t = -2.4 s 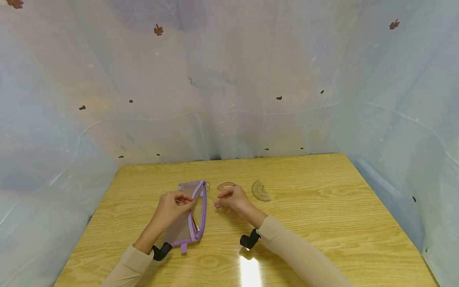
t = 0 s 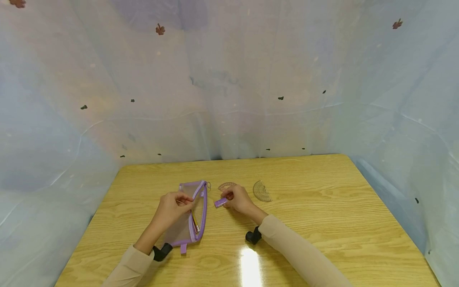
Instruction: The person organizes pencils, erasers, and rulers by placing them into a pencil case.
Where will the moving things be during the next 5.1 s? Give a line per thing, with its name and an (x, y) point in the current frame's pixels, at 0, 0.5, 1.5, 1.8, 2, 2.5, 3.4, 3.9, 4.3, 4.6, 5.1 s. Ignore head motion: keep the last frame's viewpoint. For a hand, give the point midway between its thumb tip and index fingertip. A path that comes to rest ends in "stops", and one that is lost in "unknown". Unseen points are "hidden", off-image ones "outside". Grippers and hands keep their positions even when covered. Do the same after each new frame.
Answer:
small purple eraser: (221, 203) (220, 203) (219, 200) (218, 200) (217, 200) (214, 201) (208, 202) (206, 202) (204, 202) (203, 203) (201, 203)
right hand: (220, 203) (219, 204) (217, 203) (216, 203) (216, 203) (213, 204) (206, 205) (204, 205) (202, 204) (201, 205) (198, 205)

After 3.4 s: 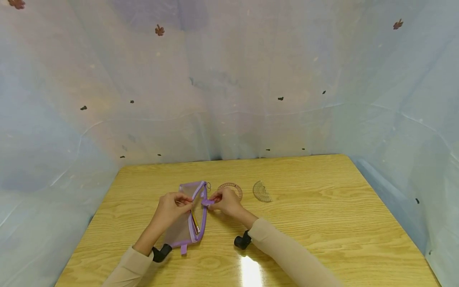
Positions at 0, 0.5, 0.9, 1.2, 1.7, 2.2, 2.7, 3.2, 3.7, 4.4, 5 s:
small purple eraser: (208, 203) (206, 203) (204, 202) (203, 203) (201, 204) stops
right hand: (206, 206) (204, 205) (202, 205) (201, 205) (198, 206) (197, 207) (197, 208) (196, 207) (198, 204) (206, 198) (215, 194)

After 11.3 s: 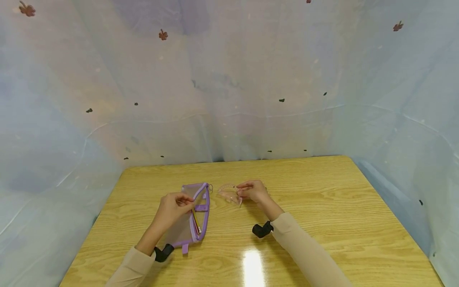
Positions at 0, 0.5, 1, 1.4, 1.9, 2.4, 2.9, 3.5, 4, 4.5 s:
pink transparent protractor: (230, 195) (226, 197) (221, 199) (216, 202) (211, 204) (206, 207) (202, 212) (200, 216) stops
right hand: (234, 190) (230, 192) (224, 195) (220, 198) (214, 200) (209, 202) (204, 205) (200, 209) (200, 211) (198, 214)

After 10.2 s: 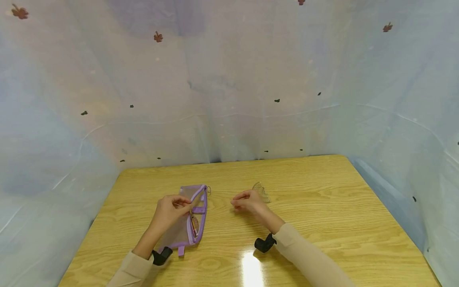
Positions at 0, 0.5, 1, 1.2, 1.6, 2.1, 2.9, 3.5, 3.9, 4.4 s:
right hand: (229, 202) (239, 198) (248, 195) (251, 194) (257, 193) stops

